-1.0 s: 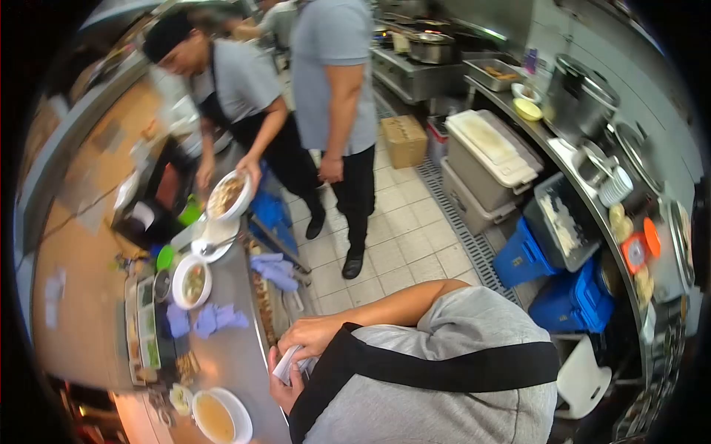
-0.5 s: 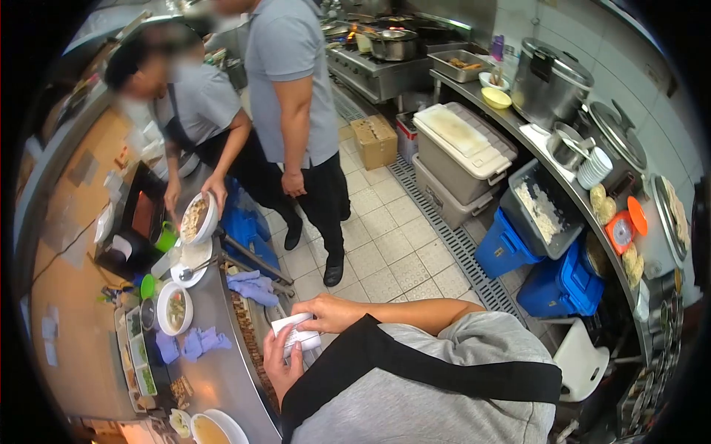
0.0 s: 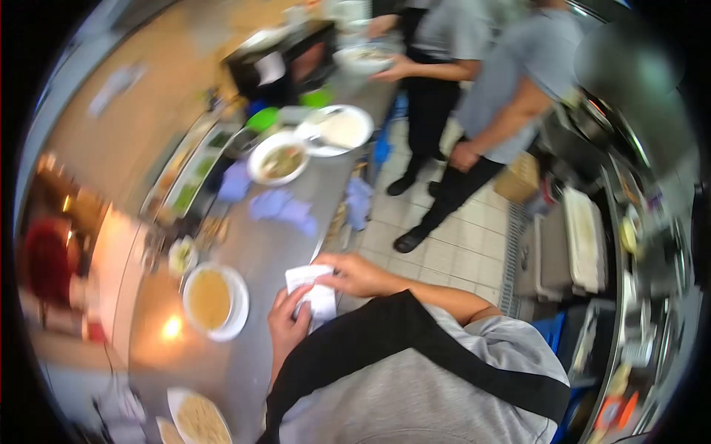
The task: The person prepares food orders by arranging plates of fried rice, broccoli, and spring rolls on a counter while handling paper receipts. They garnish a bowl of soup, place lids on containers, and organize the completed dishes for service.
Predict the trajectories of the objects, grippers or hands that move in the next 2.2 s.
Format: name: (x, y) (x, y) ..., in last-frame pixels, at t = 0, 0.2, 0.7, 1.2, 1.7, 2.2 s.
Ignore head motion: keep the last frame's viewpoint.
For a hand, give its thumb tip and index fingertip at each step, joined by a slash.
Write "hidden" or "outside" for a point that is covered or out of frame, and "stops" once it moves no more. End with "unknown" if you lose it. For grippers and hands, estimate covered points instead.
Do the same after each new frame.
white paper receipt: (311, 291) (252, 290) (217, 282) (234, 220) (230, 200) (213, 185)
left hand: (305, 305)/(307, 287) (253, 310)/(250, 292) (223, 300)/(212, 284) (238, 234)/(227, 220) (235, 215)/(226, 200) (217, 199)/(208, 185)
right hand: (320, 281)/(312, 271) (275, 264)/(266, 255) (247, 120)/(248, 117) (248, 98)/(253, 106) (249, 97)/(250, 99) (262, 106)/(265, 104)

